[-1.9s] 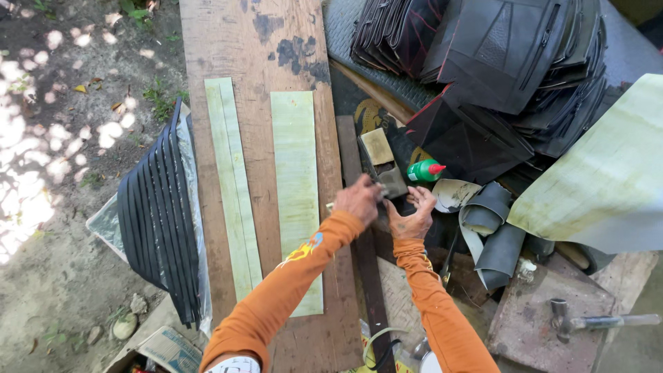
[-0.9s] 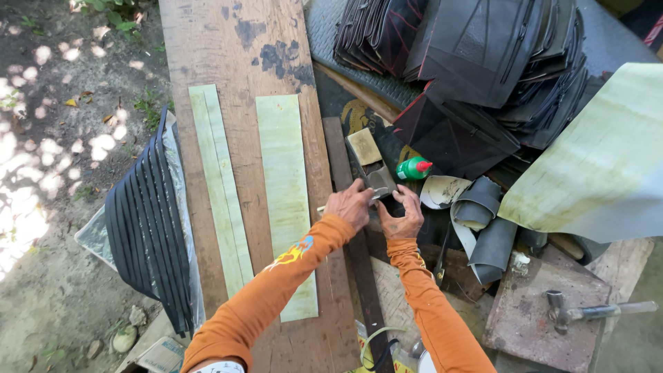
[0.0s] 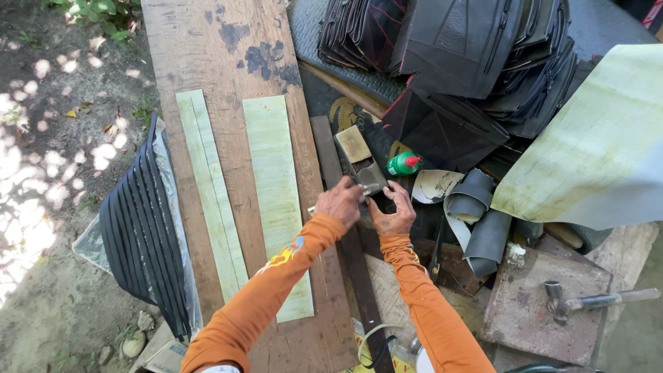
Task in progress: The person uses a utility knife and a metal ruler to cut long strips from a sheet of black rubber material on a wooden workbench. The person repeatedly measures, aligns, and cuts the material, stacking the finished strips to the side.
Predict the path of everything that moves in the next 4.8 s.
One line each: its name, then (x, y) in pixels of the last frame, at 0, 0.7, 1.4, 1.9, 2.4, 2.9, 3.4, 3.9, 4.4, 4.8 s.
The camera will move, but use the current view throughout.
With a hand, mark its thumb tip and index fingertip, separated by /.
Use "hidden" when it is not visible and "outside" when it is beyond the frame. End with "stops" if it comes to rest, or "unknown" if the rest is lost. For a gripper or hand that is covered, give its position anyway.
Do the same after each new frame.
left hand: (354, 202)/(359, 195) (352, 196)/(354, 190) (352, 194)/(352, 188) (354, 194)/(355, 192) (352, 189)/(353, 188) (350, 187)/(348, 190) (353, 189)/(350, 194) (355, 197)/(356, 190) (349, 198)/(354, 193) (357, 196)/(358, 190)

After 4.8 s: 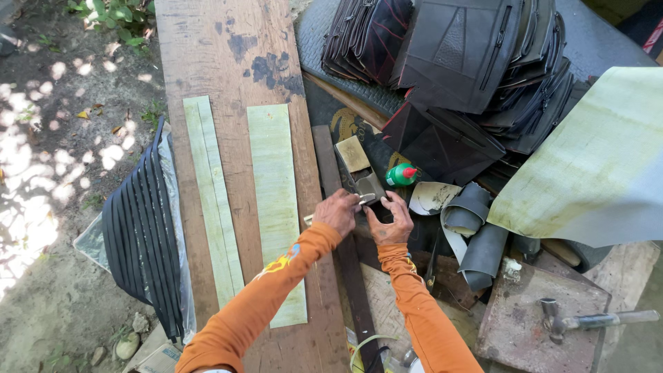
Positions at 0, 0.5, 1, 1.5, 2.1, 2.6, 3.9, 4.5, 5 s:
left hand: (355, 204)/(357, 198) (354, 200)/(355, 195) (354, 203)/(358, 196) (358, 205)/(359, 200) (355, 194)/(353, 197) (348, 193)/(350, 192) (355, 192)/(350, 198) stops

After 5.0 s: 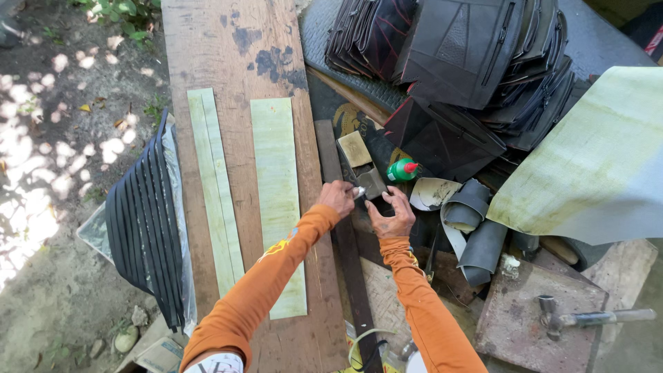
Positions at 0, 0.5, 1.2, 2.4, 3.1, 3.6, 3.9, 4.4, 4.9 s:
metal utility knife: (349, 195) (347, 185) (349, 185) (349, 182) (324, 268) outside (196, 372) outside (246, 361)
left hand: (356, 186)/(354, 187) (353, 182)/(347, 185) (354, 184)/(352, 184) (348, 183)/(348, 183) (327, 270)/(331, 277) outside (199, 368)/outside outside (259, 355)/(255, 351)
right hand: (369, 202)/(385, 195) (370, 203)/(386, 195) (371, 202)/(387, 195) (371, 201)/(387, 193) (378, 203)/(386, 192) (320, 314)/(318, 304) (257, 360)/(249, 348) (325, 315)/(325, 302) (291, 310)/(318, 276)

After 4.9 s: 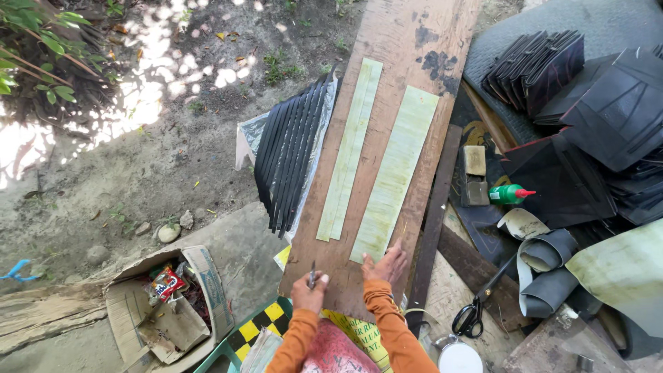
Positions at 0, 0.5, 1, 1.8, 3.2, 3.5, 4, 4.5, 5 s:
metal utility knife: (312, 279) (323, 231) (316, 245) (362, 244) (311, 244) stops
wide pale green strip: (395, 174) (395, 174) (395, 174) (400, 171) (356, 161) (357, 160) (354, 157) stops
left hand: (325, 278)/(320, 275) (329, 238)/(319, 232) (325, 243)/(317, 236) (364, 249)/(359, 238) (322, 236)/(320, 241) (323, 235)/(320, 240) (325, 236)/(323, 239) (320, 234)/(320, 240) (320, 233)/(320, 239)
right hand: (366, 256)/(401, 239) (365, 229)/(371, 218) (389, 202)/(392, 195) (423, 106)/(429, 91) (378, 86)/(388, 81) (378, 84)/(390, 79) (371, 80)/(368, 78) (358, 105)/(367, 78) (355, 111)/(367, 79)

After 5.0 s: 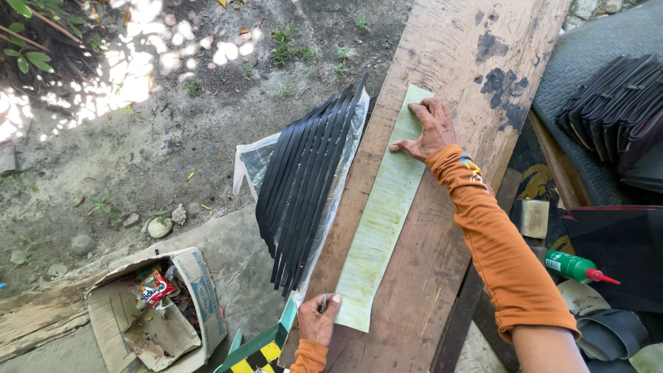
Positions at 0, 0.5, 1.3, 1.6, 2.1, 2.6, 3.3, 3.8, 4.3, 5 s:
metal utility knife: (323, 304) (323, 301) (325, 303) (325, 308) (321, 319) (322, 316) (333, 309) (330, 304) (336, 310) (340, 262)
wide pale green strip: (384, 208) (384, 208) (395, 212) (397, 217) (392, 215) (393, 214) (390, 216) (387, 212) (401, 213) (405, 214)
left hand: (338, 297)/(337, 301) (338, 295)/(336, 301) (337, 299)/(334, 302) (339, 304)/(335, 306) (333, 312)/(330, 318) (333, 310)/(330, 319) (341, 300)/(343, 297) (341, 295)/(343, 291) (347, 302)/(348, 296) (345, 267)/(346, 265)
right hand: (393, 148)/(412, 107) (389, 150)/(412, 95) (361, 253)/(364, 234) (356, 262)/(360, 239) (353, 267)/(359, 237) (343, 286)/(360, 236) (369, 228)/(385, 201) (395, 139)/(406, 107) (406, 134)/(424, 93) (395, 213)/(421, 161)

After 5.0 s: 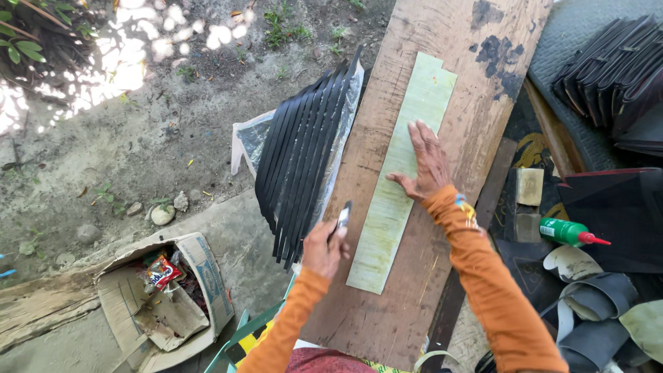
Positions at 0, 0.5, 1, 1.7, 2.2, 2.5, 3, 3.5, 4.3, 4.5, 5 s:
metal utility knife: (339, 228) (329, 212) (320, 299) (319, 316) (330, 315) (359, 308) (369, 322) (363, 310) (341, 263) (340, 260) (340, 257)
wide pale green strip: (400, 179) (415, 183) stops
long dark metal ruler: (458, 275) (458, 275) (458, 275) (471, 279) (489, 216) (484, 209) (433, 192) (432, 188) (414, 158) stops
thin black rubber strip: hidden hidden outside outside (465, 351) (459, 323) (413, 288) (421, 289) (629, 315) (573, 267) (457, 257)
thin pale green offcut: (433, 353) (433, 353) (433, 353) (452, 357) (443, 334) (438, 320) (428, 294) (467, 307) (563, 339) hidden hidden
left hand: (343, 231)/(344, 231) (328, 219)/(335, 198) (311, 301)/(308, 303) (329, 318)/(323, 308) (340, 317)/(335, 310) (378, 317)/(376, 303) (391, 334)/(387, 328) (385, 317)/(385, 310) (363, 274)/(358, 264) (358, 271)/(355, 263) (358, 268)/(356, 261)
right hand: (390, 179)/(414, 126) (443, 238)/(462, 216) (455, 290)/(469, 275) (469, 275)/(477, 271) (489, 250)/(497, 218) (486, 185)/(485, 178) (434, 202)/(417, 205) (436, 307)/(432, 306) (642, 339)/(634, 302) (575, 341)/(566, 308) (462, 303)/(448, 283)

